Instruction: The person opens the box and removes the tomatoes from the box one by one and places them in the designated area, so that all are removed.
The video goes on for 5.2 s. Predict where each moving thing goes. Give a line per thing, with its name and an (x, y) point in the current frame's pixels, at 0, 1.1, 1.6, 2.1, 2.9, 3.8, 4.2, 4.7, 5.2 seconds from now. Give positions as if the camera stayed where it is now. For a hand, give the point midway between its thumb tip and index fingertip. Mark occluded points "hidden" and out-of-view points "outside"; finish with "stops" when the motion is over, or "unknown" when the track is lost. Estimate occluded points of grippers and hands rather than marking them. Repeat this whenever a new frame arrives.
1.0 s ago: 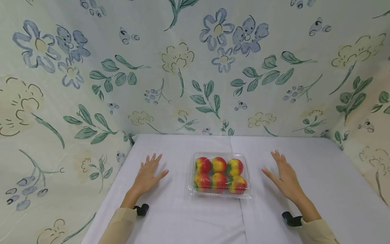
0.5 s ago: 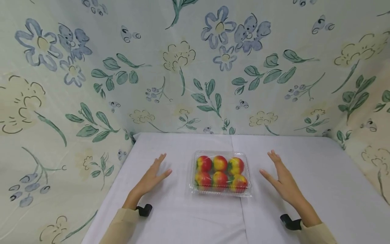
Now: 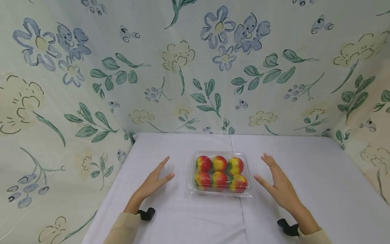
left hand: (173, 166) (184, 179) (189, 184) (192, 187) stops
right hand: (262, 167) (237, 181) (228, 183) (221, 186) stops

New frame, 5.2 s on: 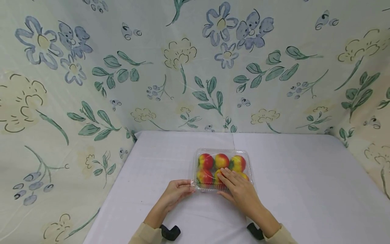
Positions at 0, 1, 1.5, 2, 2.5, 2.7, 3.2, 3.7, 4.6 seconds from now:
right hand: (220, 185) (222, 183) (223, 183) (225, 182) (226, 183) (225, 183) (225, 182) (226, 181) (225, 178)

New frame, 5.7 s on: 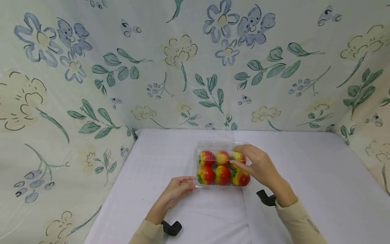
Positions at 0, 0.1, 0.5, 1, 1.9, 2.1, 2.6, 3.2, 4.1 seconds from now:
right hand: (236, 158) (238, 156) (244, 149) (251, 140) (259, 132) (259, 133) (256, 134) (253, 130) (251, 131)

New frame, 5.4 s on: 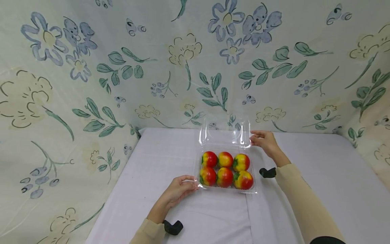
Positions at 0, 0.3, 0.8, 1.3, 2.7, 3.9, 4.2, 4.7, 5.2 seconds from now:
left hand: (199, 184) (199, 184) (199, 185) (199, 186) (198, 186) (198, 186) (197, 184) (194, 171) (196, 163)
right hand: (255, 134) (255, 135) (254, 136) (255, 137) (254, 142) (259, 140) (262, 138) (263, 137) (262, 141)

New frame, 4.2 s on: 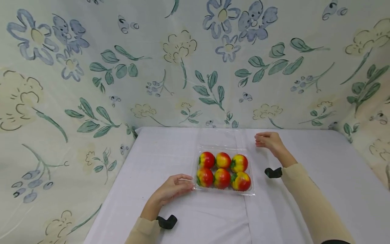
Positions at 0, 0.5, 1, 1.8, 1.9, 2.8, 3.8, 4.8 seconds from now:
left hand: (195, 183) (191, 170) (193, 162) (197, 162) (198, 162) stops
right hand: (259, 135) (260, 135) (259, 139) (251, 161) (250, 164) (247, 175) (245, 180) (245, 181)

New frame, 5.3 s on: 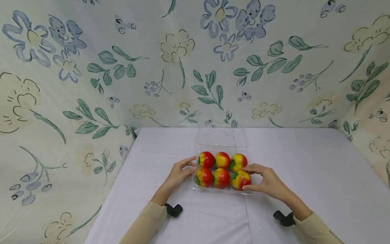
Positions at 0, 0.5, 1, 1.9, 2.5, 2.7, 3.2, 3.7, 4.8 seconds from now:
red and yellow tomato: (241, 180) (241, 179) (242, 176) (249, 165) (257, 159) (259, 156) (263, 151) (265, 146) (265, 146)
right hand: (245, 180) (246, 179) (249, 176) (258, 165) (266, 159) (269, 157) (272, 151) (274, 146) (274, 145)

